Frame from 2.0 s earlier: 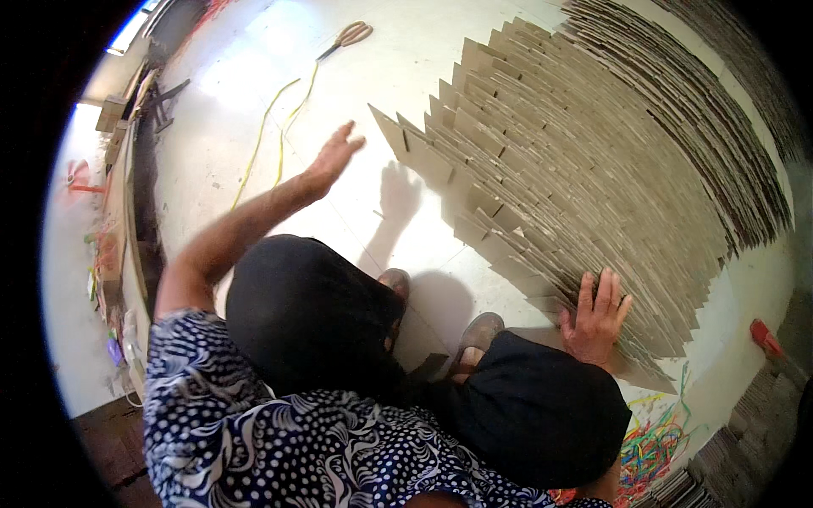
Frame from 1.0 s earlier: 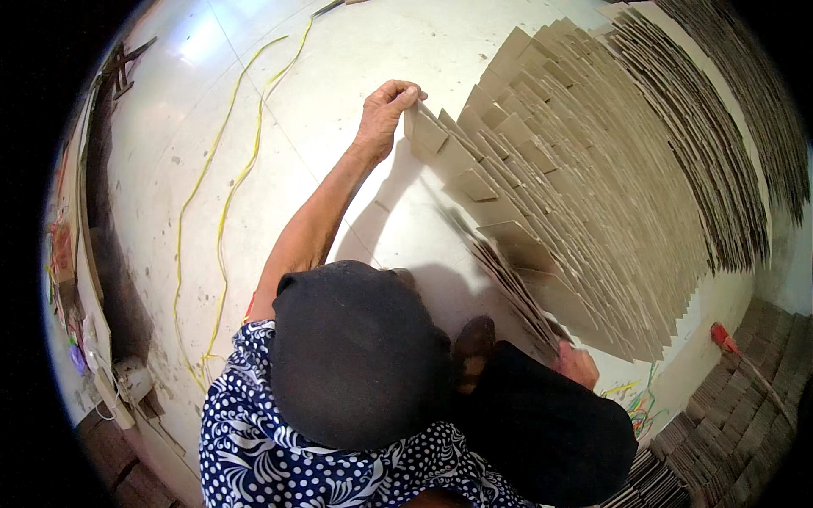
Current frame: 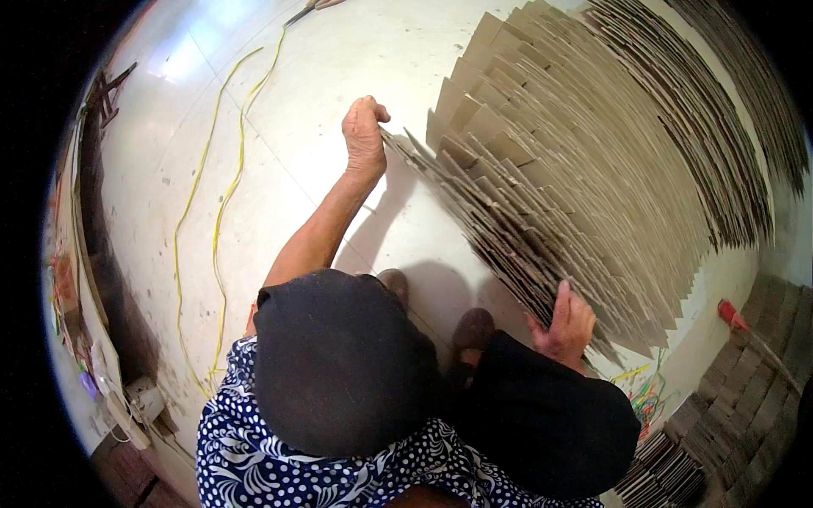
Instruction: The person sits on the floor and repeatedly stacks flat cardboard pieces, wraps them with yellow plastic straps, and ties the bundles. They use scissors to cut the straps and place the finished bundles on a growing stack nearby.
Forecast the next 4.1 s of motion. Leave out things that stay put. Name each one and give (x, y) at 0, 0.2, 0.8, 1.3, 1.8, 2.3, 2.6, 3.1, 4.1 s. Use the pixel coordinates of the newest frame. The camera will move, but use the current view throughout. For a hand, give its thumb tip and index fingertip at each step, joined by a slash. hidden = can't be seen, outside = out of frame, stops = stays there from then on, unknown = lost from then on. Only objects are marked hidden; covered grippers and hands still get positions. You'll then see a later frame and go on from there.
bundle of flat brown cardboard dividers: (498, 237) (498, 227) (485, 275) (469, 286) (441, 287) (422, 285) (472, 292) (488, 297) (508, 317)
left hand: (371, 101)/(381, 114) (380, 83)/(385, 104) (326, 152)/(339, 177) (269, 133)/(294, 160) (260, 172)/(280, 197) (215, 156)/(232, 181) (313, 139)/(324, 158) (379, 156)/(398, 160) (422, 168)/(427, 165)
right hand: (530, 311)/(562, 281) (545, 301)/(564, 275) (561, 352)/(571, 327) (585, 321)/(596, 289) (559, 305)/(562, 278) (620, 258)/(620, 242) (622, 264)/(623, 247) (568, 333)/(574, 325) (577, 332)/(605, 298)

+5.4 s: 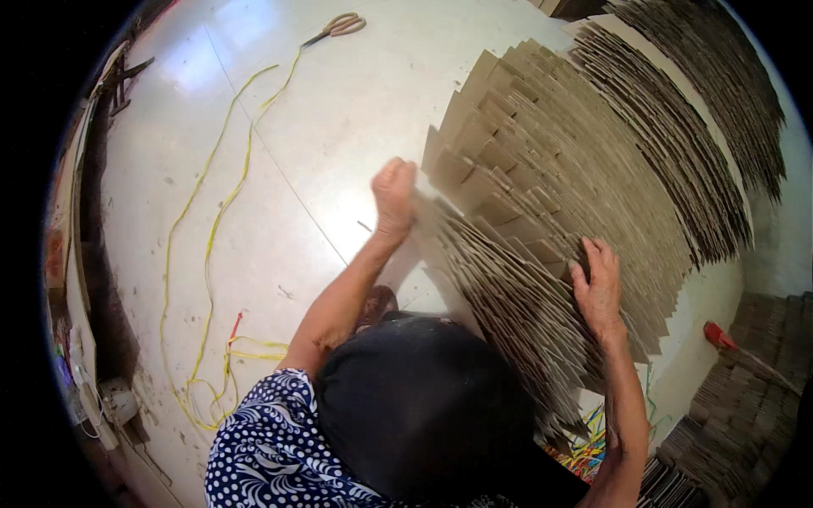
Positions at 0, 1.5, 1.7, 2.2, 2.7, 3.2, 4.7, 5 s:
bundle of flat brown cardboard dividers: (502, 295) (515, 295) (519, 292) (518, 299) (507, 309) (503, 325) (527, 285) (496, 294)
left hand: (409, 166)/(406, 183) (439, 148)/(437, 166) (440, 144)/(445, 157) (432, 150)/(439, 166) (410, 181)/(406, 196) (391, 191)/(387, 204) (451, 141)/(443, 150) (387, 163)/(382, 170)
right hand: (575, 268)/(583, 247) (578, 286)/(571, 272) (578, 289)/(570, 277) (566, 303)/(560, 286) (562, 251)/(574, 230) (582, 272)/(582, 272) (581, 222)/(586, 209) (588, 231)/(588, 218)

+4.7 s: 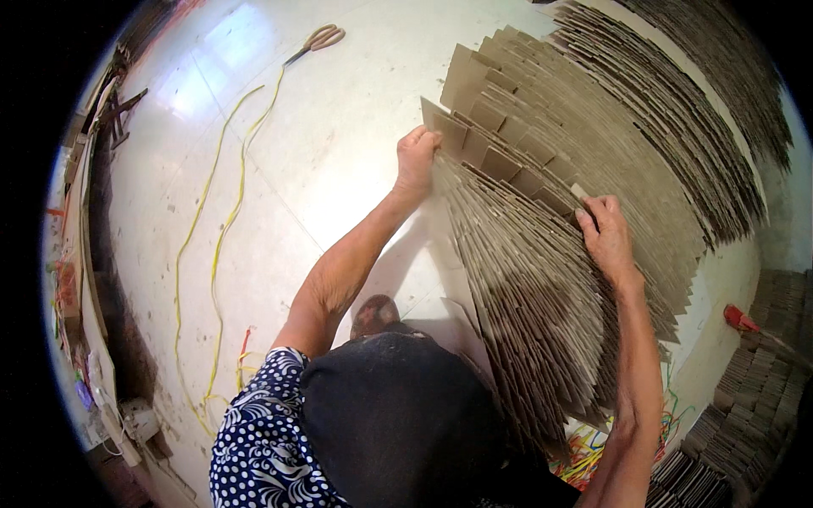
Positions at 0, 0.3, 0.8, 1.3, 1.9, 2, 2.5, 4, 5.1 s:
bundle of flat brown cardboard dividers: (527, 286) (494, 297) (526, 274) (527, 271) (515, 289) (519, 288) (514, 290) (500, 268) (508, 224)
left hand: (434, 141)/(428, 151) (371, 171)/(366, 180) (440, 106)/(446, 106) (450, 99)/(458, 100) (419, 135)/(415, 147) (417, 138)/(412, 151) (413, 141)/(409, 151) (393, 146)/(384, 149) (437, 59)/(439, 71)
right hand: (582, 213)/(586, 199) (590, 222)/(590, 208) (599, 236)/(608, 212) (596, 247)/(602, 223) (583, 272)/(590, 249) (595, 242)/(606, 211) (599, 224)/(602, 199) (608, 201)/(614, 187) (587, 184)/(584, 157)

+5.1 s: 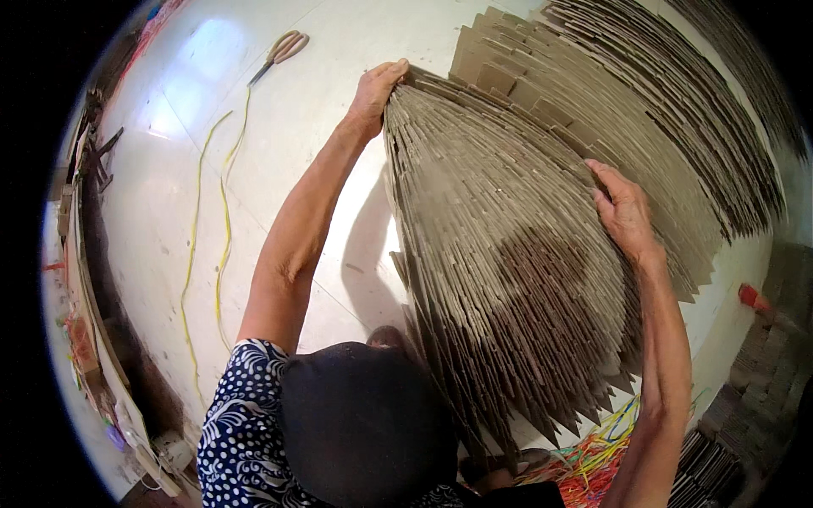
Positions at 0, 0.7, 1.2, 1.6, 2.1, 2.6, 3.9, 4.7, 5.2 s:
bundle of flat brown cardboard dividers: (508, 248) (511, 251) (504, 280) (505, 277) (509, 268) (512, 270) (495, 275) stops
left hand: (404, 60)/(409, 73) (408, 84)/(400, 90) (387, 132)/(375, 138) (389, 131)/(377, 136) (390, 125)/(383, 133) (400, 108)/(397, 121) (569, 224)/(551, 212) stops
right hand: (594, 192)/(590, 161) (610, 189)/(610, 164) (624, 179)/(630, 154) (621, 189)/(625, 167) (595, 192)/(587, 164) (598, 214)/(592, 177) (610, 181)/(617, 156) (616, 173)/(626, 148) (612, 183)/(618, 153)

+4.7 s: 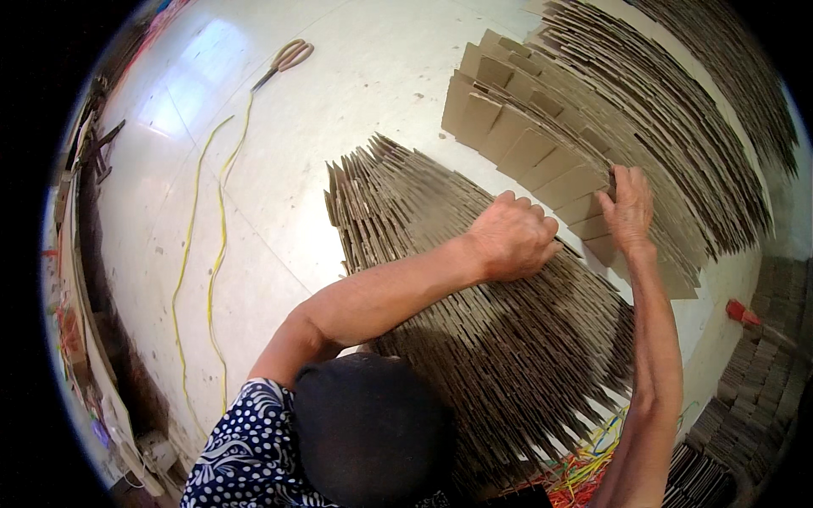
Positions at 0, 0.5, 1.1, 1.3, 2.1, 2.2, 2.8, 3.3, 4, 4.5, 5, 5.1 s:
bundle of flat brown cardboard dividers: (480, 298) (480, 295) (482, 286) (488, 285) (481, 291) (480, 292) (480, 291) (482, 288) (482, 286) (479, 277) (480, 282) (482, 292)
left hand: (555, 245)/(538, 232) (556, 248)/(541, 232) (559, 241)/(550, 226) (562, 224)/(552, 199) (555, 235)/(539, 227) (555, 234)/(539, 227) (556, 236)/(538, 226) (554, 238)/(538, 226) (556, 237)/(540, 224) (556, 238)/(542, 227) (562, 216)/(566, 200) (561, 208)/(550, 191)
right hand: (604, 196)/(614, 172) (599, 206)/(606, 176) (565, 228)/(554, 207) (570, 219)/(567, 193) (587, 187)/(590, 164) (587, 197)/(583, 168) (620, 190)/(624, 170) (614, 191)/(621, 178) (614, 188)/(623, 158) (585, 231)/(579, 195) (572, 221)/(567, 190) (574, 213)/(571, 190)

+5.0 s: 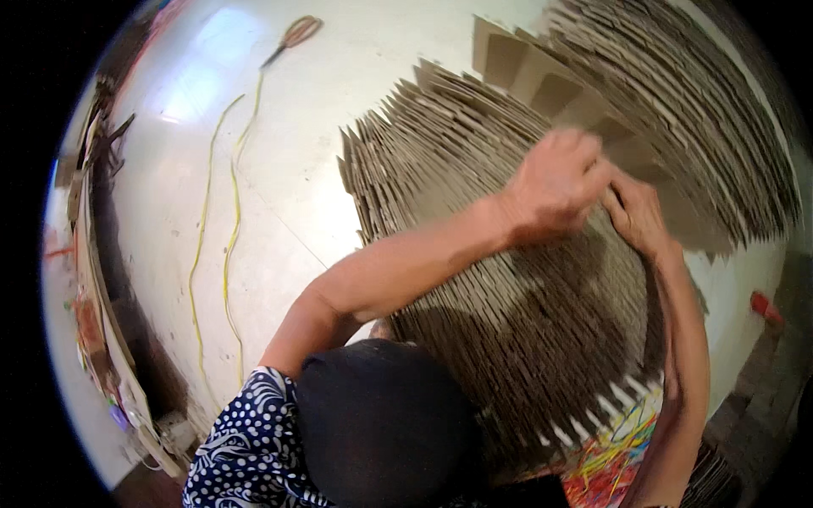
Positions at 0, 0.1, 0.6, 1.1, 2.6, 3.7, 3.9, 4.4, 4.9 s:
bundle of flat brown cardboard dividers: (506, 254) (507, 265) (498, 321) (486, 334) (409, 236) (195, 234) (192, 245) (170, 245) (166, 264)
left hand: (592, 184)/(596, 167) (591, 177)/(578, 159) (572, 205)/(566, 186) (364, 319)/(372, 305) (343, 311)/(346, 272) (198, 249)/(214, 222) (198, 263)/(211, 244) (104, 283)/(103, 261) (129, 249)/(120, 250)
right hand: (602, 191)/(596, 159) (605, 182)/(600, 158) (599, 264)/(598, 264) (594, 263)/(584, 267) (584, 300)/(583, 289) (117, 209)/(121, 182) (118, 217)/(120, 192) (128, 225)/(122, 209) (120, 175)/(123, 170)

